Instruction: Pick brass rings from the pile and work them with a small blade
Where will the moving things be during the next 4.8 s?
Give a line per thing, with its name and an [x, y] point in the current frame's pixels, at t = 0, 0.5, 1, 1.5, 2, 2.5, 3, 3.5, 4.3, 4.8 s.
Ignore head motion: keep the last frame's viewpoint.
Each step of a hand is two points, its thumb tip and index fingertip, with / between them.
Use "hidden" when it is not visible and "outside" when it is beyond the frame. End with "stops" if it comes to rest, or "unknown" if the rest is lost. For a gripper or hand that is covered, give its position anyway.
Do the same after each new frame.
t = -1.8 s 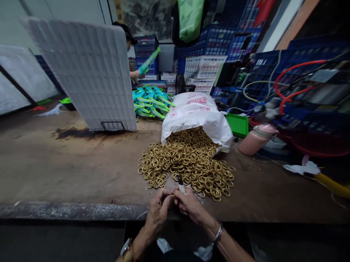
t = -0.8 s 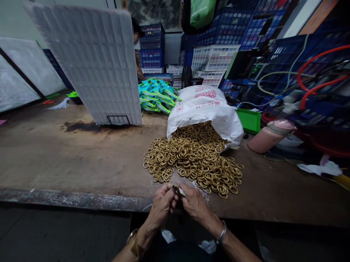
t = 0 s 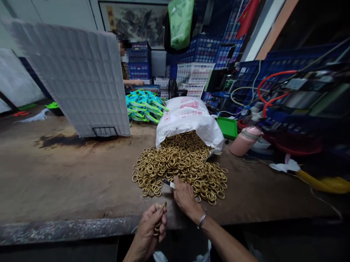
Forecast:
small blade with white-wrapped handle: [170, 184] [173, 183] [174, 191] [172, 193] [175, 194] [168, 201] [172, 188] [172, 190] [176, 192] [178, 193]
bunch of brass rings: [156, 230] [155, 222] hidden hidden hidden hidden [158, 224] [158, 223] hidden hidden
brass ring: hidden [168, 184] [168, 193] [165, 203] [166, 201] [164, 202] [162, 209] hidden hidden hidden
left hand: [162, 206]/[163, 212] [156, 203]/[159, 209] [167, 199]/[164, 198] [165, 201]/[166, 206] [163, 201]/[164, 209] [164, 204]/[164, 211] [160, 204]/[163, 210] [161, 202]/[162, 212] [169, 206]/[171, 207] [167, 203]/[167, 211]
right hand: [178, 189]/[174, 183] [177, 185]/[173, 184] [169, 191]/[165, 195] [167, 197]/[170, 210] [170, 196]/[170, 205] [175, 207]/[169, 203] [178, 191]/[176, 185] [177, 193]/[175, 189] [169, 199]/[172, 205] [172, 197]/[173, 206]

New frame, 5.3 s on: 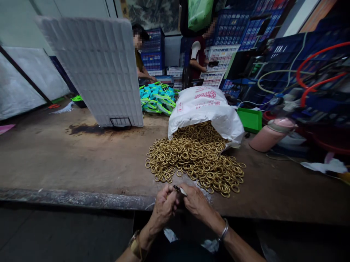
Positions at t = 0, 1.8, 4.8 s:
small blade with white-wrapped handle: [180, 191] [185, 180] hidden
left hand: [179, 191]/[176, 196] [183, 189]/[182, 192] unknown
right hand: [188, 195]/[181, 193] [182, 184]/[179, 184] unknown

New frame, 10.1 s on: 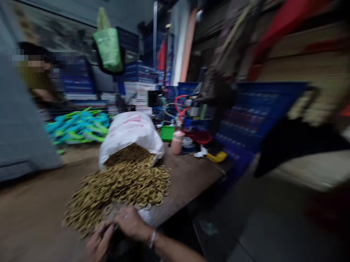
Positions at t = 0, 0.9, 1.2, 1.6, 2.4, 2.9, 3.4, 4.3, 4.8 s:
small blade with white-wrapped handle: hidden [121, 212] [120, 214] [113, 229] [121, 211] [110, 227] [113, 221] [108, 235] [107, 210]
bunch of brass rings: hidden hidden hidden [90, 246] outside outside outside outside hidden
brass ring: hidden [113, 228] [111, 228] [104, 234] [100, 247] hidden hidden hidden hidden
brass ring: hidden hidden hidden hidden hidden [100, 245] [101, 245] [98, 251] hidden
left hand: [115, 231]/[117, 227] [110, 229]/[113, 235] [107, 230]/[108, 239] [105, 228]/[105, 237] [96, 250]/[99, 257] [97, 247]/[98, 258] [98, 248]/[100, 254] [96, 260]/outside [126, 253]/[131, 259]
right hand: [116, 220]/[118, 225] [113, 221]/[116, 233] [115, 219]/[117, 229] [123, 234]/[116, 237] [126, 216]/[122, 219] [99, 236]/[102, 244] [103, 229]/[106, 242] [121, 233]/[115, 235] [111, 211]/[109, 207]

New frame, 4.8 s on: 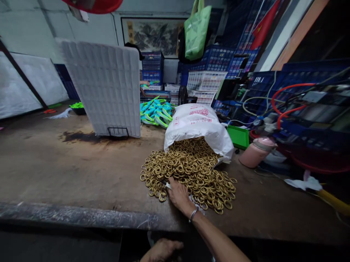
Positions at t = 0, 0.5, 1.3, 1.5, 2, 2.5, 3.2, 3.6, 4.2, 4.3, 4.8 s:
small blade with white-wrapped handle: [168, 186] [171, 191] [188, 210] [188, 209] [184, 219] [178, 219] [165, 187] [173, 186] [185, 200] stops
brass ring: hidden hidden [179, 216] [181, 216] [180, 218] [174, 220] [164, 233] [163, 225] hidden hidden hidden
brass ring: hidden hidden hidden hidden hidden hidden hidden [172, 192] [178, 208] stops
left hand: [183, 232]/[185, 240] [185, 237]/[187, 237] [180, 213]/[177, 224] [180, 215]/[180, 230] [178, 216]/[178, 226] [177, 219]/[176, 229] [165, 219]/[166, 224] [169, 205]/[168, 210] [178, 207]/[177, 214] [178, 208]/[180, 215] [178, 210]/[178, 217]
right hand: [171, 188]/[169, 184] [175, 194]/[171, 191] [181, 212]/[182, 216] [182, 213]/[182, 217] [186, 223]/[182, 223] [186, 224]/[180, 219] [167, 191]/[166, 190] [176, 193]/[174, 190] [180, 203]/[181, 209] [179, 203]/[181, 213] [179, 206]/[180, 210]

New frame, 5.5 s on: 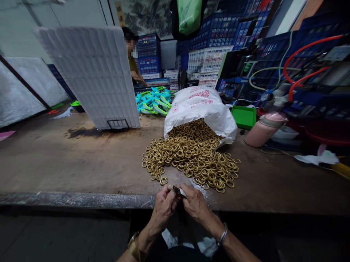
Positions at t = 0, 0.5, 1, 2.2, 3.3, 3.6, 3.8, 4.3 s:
small blade with white-wrapped handle: [179, 191] [173, 185] [162, 179] [183, 181] [182, 189] [178, 191] [177, 189] [165, 176]
brass ring: hidden hidden [152, 214] hidden hidden hidden hidden [159, 211]
brass ring: [175, 191] [168, 196] [155, 196] hidden hidden hidden hidden hidden
brass ring: hidden hidden hidden [176, 190] [176, 190] [173, 189] [171, 192] [162, 200]
left hand: [175, 188]/[175, 194] [169, 196]/[170, 205] [155, 196]/[157, 194] [176, 189]/[176, 194] [175, 188]/[174, 196] [175, 187]/[173, 194] [175, 193]/[175, 200] [161, 192]/[162, 196]
right hand: [187, 199]/[180, 197] [182, 191]/[177, 188] [167, 184]/[163, 178] [178, 185]/[178, 187] [181, 190]/[180, 196] [185, 199]/[178, 199] [184, 195]/[179, 194] [169, 179]/[166, 175]

